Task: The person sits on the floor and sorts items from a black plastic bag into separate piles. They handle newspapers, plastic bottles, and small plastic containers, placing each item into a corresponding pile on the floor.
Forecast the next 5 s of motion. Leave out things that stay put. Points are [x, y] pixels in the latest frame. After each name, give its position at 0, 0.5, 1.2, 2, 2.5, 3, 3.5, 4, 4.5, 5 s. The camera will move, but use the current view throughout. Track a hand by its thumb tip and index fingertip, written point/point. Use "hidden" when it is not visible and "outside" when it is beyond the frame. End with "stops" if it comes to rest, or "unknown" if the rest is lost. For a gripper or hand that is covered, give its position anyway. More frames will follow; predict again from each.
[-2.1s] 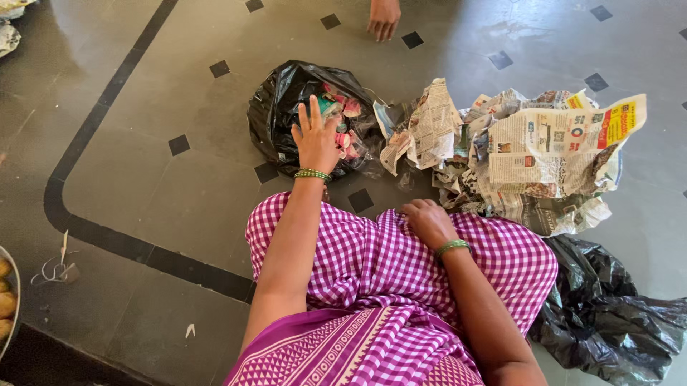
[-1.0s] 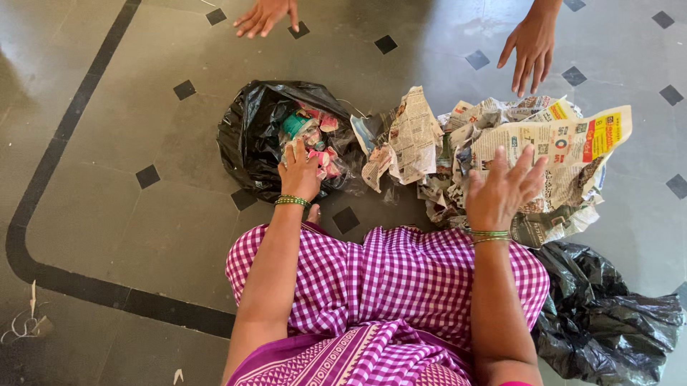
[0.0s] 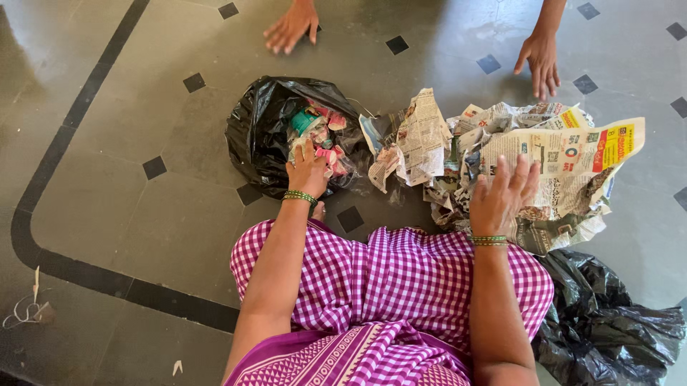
crumpled empty black plastic bag: [603, 321] [603, 321] [603, 321] [603, 321] [603, 321] [603, 321] [603, 321] [603, 321] [600, 274] [593, 280]
newspaper pile with yellow ad: [539, 174] [539, 174] [539, 174] [539, 174] [529, 178] [535, 157] stops
crumpled newspaper sheet with small photos: [416, 140] [418, 139] [413, 144] [541, 142] [532, 140] [540, 121] [558, 120] [560, 138] stops
right hand: [485, 175]/[501, 158] [418, 182]/[413, 162] [432, 153]/[427, 148] [540, 199]/[534, 197] [489, 229]/[496, 178] [501, 203]/[509, 160] [508, 206]/[524, 155] [587, 283]/[659, 302] [561, 265]/[593, 262] [415, 209]/[420, 188]

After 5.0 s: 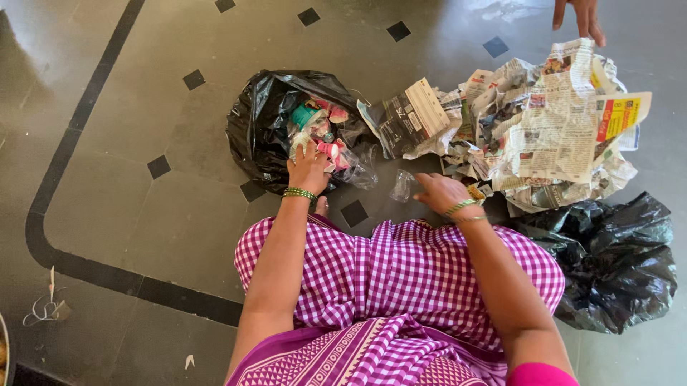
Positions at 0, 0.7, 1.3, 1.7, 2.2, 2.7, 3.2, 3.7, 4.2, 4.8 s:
wrinkled text newspaper sheet: [438, 138] [438, 138] [431, 131] [440, 95] [516, 76] [556, 116] stops
newspaper page with black and blue ad: [405, 118] [405, 118] [405, 118] [405, 118] [405, 118] [405, 118] [405, 118] [405, 118] [401, 124] [434, 145]
clear plastic cup: [363, 175] [361, 177] [365, 185] [361, 180] [358, 175] [356, 185] [357, 182] [358, 174] [344, 166] [345, 165]
left hand: [326, 177]/[323, 159] [357, 177]/[353, 162] [354, 186]/[365, 178] [365, 191]/[363, 181] [364, 188]/[361, 182] [362, 185]/[360, 182] [364, 182]/[361, 178] [360, 175]/[361, 170] [342, 160]/[341, 157] [337, 161]/[335, 156]
right hand: [415, 198]/[419, 175] [408, 180]/[404, 163] [416, 159]/[433, 139] [422, 153]/[448, 126] [507, 140]/[525, 122] [543, 164]/[572, 149] [421, 171]/[427, 156] [403, 168]/[412, 148] [411, 153]/[418, 136] [454, 152]/[451, 149]

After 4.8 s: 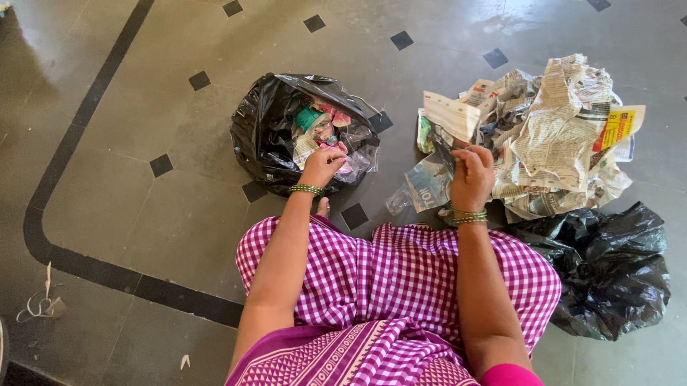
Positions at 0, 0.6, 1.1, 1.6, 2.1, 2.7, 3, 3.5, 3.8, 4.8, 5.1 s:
newspaper page with black and blue ad: [442, 148] [544, 114] [550, 119] [543, 120] stops
clear plastic cup: [352, 165] [351, 164] [351, 162] [340, 152] hidden hidden hidden hidden hidden hidden hidden
clear plastic cup: [398, 199] [398, 199] [398, 199] [398, 199] [392, 203] [399, 178] [354, 167] hidden hidden hidden hidden
left hand: [343, 162]/[342, 157] [342, 160]/[341, 154] [340, 159]/[340, 152] [334, 151]/[332, 142] [332, 156]/[332, 153] [351, 213]/[347, 204] [362, 226]/[357, 216] [350, 206]/[339, 200] [327, 182]/[315, 186] [306, 156]/[302, 149] [295, 156]/[295, 154]
right hand: [460, 156]/[457, 154] [569, 156]/[578, 154] [558, 159]/[583, 150] [526, 161]/[527, 156] [395, 205]/[400, 182] [414, 180]/[416, 158] [390, 181]/[392, 155] [409, 209]/[412, 198] [421, 206]/[433, 201] [403, 210]/[408, 198] [402, 210]/[408, 198]

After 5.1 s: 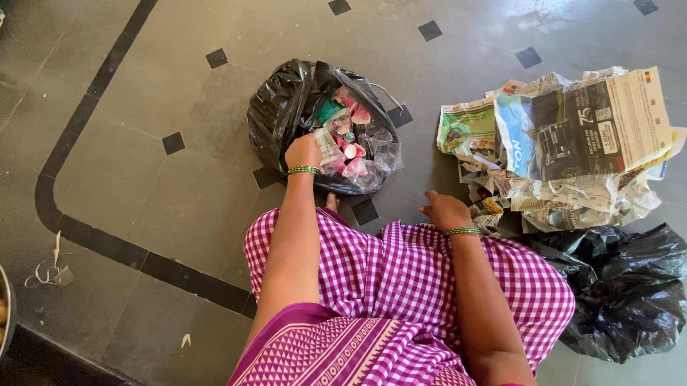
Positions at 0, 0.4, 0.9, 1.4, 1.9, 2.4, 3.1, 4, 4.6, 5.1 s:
stained newspaper scrap: [326, 147] [325, 145] [326, 145] [328, 157] [329, 143] [332, 146] [394, 187] [407, 200] [406, 192] [404, 192]
left hand: [315, 145]/[315, 142] [309, 141]/[309, 135] [311, 139]/[313, 140] [312, 146]/[312, 147] [316, 136]/[315, 134] [318, 129]/[317, 129] [383, 166]/[386, 165] [399, 189]/[404, 162] [389, 175]/[393, 157] [389, 173]/[393, 158]
right hand: [422, 209]/[429, 196] [423, 209]/[429, 197] [421, 209]/[426, 196] [421, 209]/[426, 196] [421, 210]/[426, 196] [421, 204]/[425, 191] [406, 205]/[430, 160] [420, 184]/[426, 173] [443, 174]/[443, 168] [454, 169]/[452, 177]

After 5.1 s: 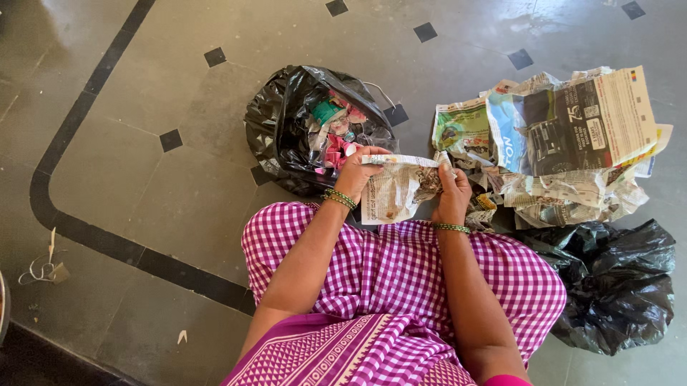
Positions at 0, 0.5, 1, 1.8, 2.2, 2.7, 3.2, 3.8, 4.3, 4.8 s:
stained newspaper scrap: [398, 187] [399, 183] [394, 184] [393, 199] [384, 194] [422, 167] [431, 167] [448, 161] [451, 163] [446, 149]
left hand: [384, 168]/[387, 154] [381, 166]/[379, 149] [383, 167]/[376, 145] [395, 181]/[394, 154] [394, 180]/[398, 149] [386, 162]/[360, 143] [391, 174]/[379, 145] [277, 135]/[268, 119] [290, 160]/[256, 133] [288, 173]/[270, 137]
right hand: [447, 165]/[445, 173] [443, 166]/[439, 170] [430, 169]/[431, 168] [402, 191]/[405, 173] [402, 192]/[410, 175] [430, 174]/[434, 169] [434, 176]/[438, 171] [453, 175]/[466, 166] [431, 175]/[453, 156] [387, 176]/[399, 145]

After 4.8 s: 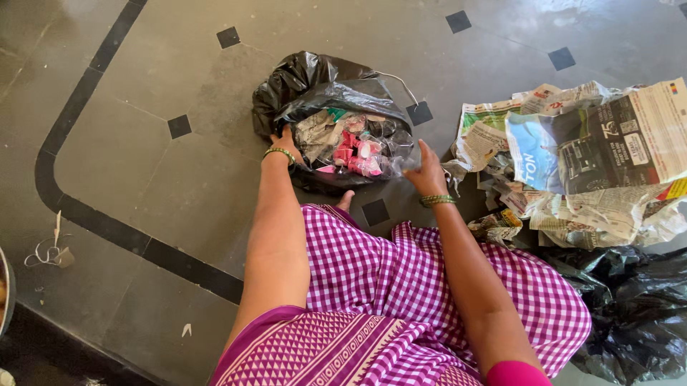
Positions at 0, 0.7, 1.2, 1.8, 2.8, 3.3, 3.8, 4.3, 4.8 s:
newspaper scrap with red and yellow patch: [317, 132] [317, 132] [317, 132] [317, 132] [336, 123] [339, 126] [321, 143] [397, 294] [438, 218]
left hand: [302, 163]/[284, 123] [292, 144]/[295, 112] [303, 133]/[298, 111] [336, 141]/[342, 138] [342, 143]/[341, 131] [342, 136]/[339, 132] [327, 109]/[333, 108] [343, 132]/[351, 128] [404, 174]/[405, 156]
right hand: [406, 173]/[422, 140] [372, 167]/[366, 143] [415, 167]/[415, 154] [400, 175]/[402, 164] [407, 172]/[408, 161] [407, 172]/[407, 162] [419, 194]/[417, 184] [416, 190]/[415, 174] [433, 182]/[430, 178]

